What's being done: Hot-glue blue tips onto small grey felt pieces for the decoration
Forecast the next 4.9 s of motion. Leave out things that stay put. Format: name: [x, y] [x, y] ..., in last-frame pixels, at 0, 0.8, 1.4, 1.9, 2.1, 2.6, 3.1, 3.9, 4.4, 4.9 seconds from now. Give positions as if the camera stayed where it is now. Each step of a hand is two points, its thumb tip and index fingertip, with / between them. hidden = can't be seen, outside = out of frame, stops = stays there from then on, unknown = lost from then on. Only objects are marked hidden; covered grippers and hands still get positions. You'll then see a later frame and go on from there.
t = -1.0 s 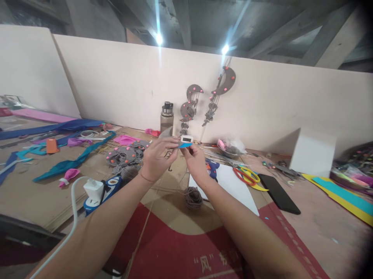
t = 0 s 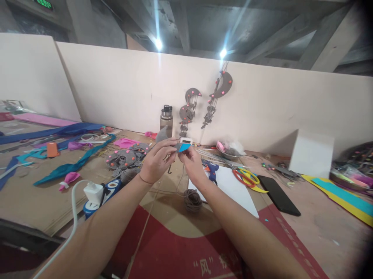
grey yarn-wrapped piece with blue tip: [181, 148] [178, 154] [176, 150] [175, 151] [176, 153] [171, 147] [168, 146] [179, 157] [175, 158] [176, 158]
blue hot glue gun: [212, 170] [212, 170] [212, 170] [212, 170] [212, 170] [212, 170] [212, 170] [233, 163] [218, 177] [213, 177]
left hand: [176, 154]/[177, 153] [179, 151]/[180, 150] [176, 146]/[176, 148] [176, 146]/[175, 147] [176, 147]/[176, 147] [172, 144]/[171, 144] [167, 143]/[166, 143] [181, 151]/[179, 153] [176, 154]/[173, 157] [178, 153]/[175, 155]
right hand: [180, 154]/[178, 151] [182, 149]/[182, 157] [182, 151]/[181, 151] [183, 147]/[183, 152] [182, 148]/[183, 152] [182, 150]/[181, 152] [207, 159]/[208, 159] [220, 166]/[221, 159] [201, 175]/[200, 169] [198, 175]/[198, 169]

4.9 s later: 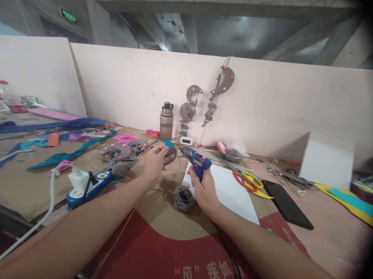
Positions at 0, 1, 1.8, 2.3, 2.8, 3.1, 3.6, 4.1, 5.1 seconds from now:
blue hot glue gun: [196, 160] [198, 163] [198, 163] [199, 164] [197, 168] [195, 169] [195, 169] [196, 169] [205, 155]

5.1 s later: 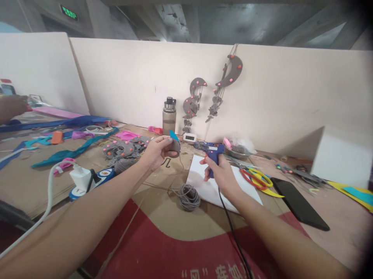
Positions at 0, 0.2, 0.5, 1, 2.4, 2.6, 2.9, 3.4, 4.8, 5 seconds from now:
grey yarn-wrapped piece with blue tip: [174, 143] [177, 143] [180, 142] [176, 142] [183, 149] [184, 149] [184, 148] [182, 145] [180, 149] [180, 149]
blue hot glue gun: [211, 151] [211, 158] [214, 161] [221, 168] stops
left hand: [174, 140]/[172, 141] [178, 140]/[175, 141] [179, 141]/[178, 141] [176, 137]/[174, 138] [183, 145]/[181, 145] [184, 145]/[182, 145] [184, 144]/[182, 145] [184, 142]/[181, 142] [180, 144]/[177, 148] [180, 144]/[177, 148]
right hand: [205, 158]/[207, 158] [213, 163]/[216, 166] [198, 152]/[203, 151] [189, 145]/[188, 147] [183, 152]/[188, 154] unknown

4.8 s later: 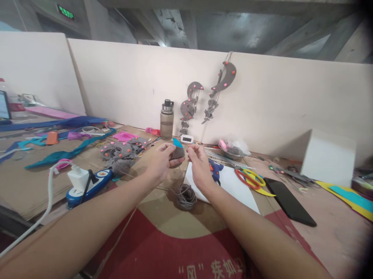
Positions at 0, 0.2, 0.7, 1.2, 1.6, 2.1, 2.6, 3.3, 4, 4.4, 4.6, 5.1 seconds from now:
left hand: [178, 146]/[175, 149] [177, 146]/[175, 149] [182, 148]/[179, 150] [187, 150]/[185, 153] [187, 151]/[184, 153] [186, 153]/[182, 155] [187, 153]/[184, 155] [184, 151]/[181, 153] [182, 150]/[179, 153] [180, 146]/[179, 150] [182, 147]/[180, 150] [185, 151]/[182, 153]
right hand: [190, 148]/[189, 150] [194, 147]/[191, 155] [187, 153]/[185, 152] [188, 155]/[187, 154] [188, 154]/[186, 153] [186, 154]/[185, 155] [188, 154]/[186, 155] [186, 152]/[185, 155] [182, 152]/[182, 154] [185, 152]/[187, 149] [187, 151]/[187, 149] [187, 154]/[187, 154]

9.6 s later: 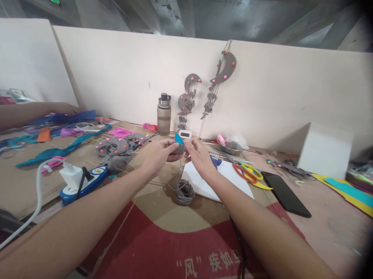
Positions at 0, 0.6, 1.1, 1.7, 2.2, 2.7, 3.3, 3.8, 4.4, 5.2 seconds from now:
grey yarn-wrapped piece with blue tip: [179, 144] [178, 145] [180, 149] [178, 148] [185, 151] [180, 148] [181, 149] [178, 146] [172, 144] [160, 131]
left hand: [183, 145]/[183, 146] [178, 142]/[178, 147] [178, 147]/[180, 147] [180, 143]/[180, 145] [184, 146]/[185, 148] [180, 144]/[181, 144] [181, 141]/[182, 140] [177, 137]/[175, 140] [171, 135]/[170, 139] [159, 127]/[160, 129]
right hand: [185, 141]/[185, 147] [191, 140]/[184, 148] [182, 150]/[184, 149] [182, 148]/[183, 144] [185, 145]/[187, 148] [186, 148]/[185, 151] [190, 146]/[188, 148] [187, 144]/[187, 147] [186, 146]/[185, 150] [207, 165]/[217, 166]

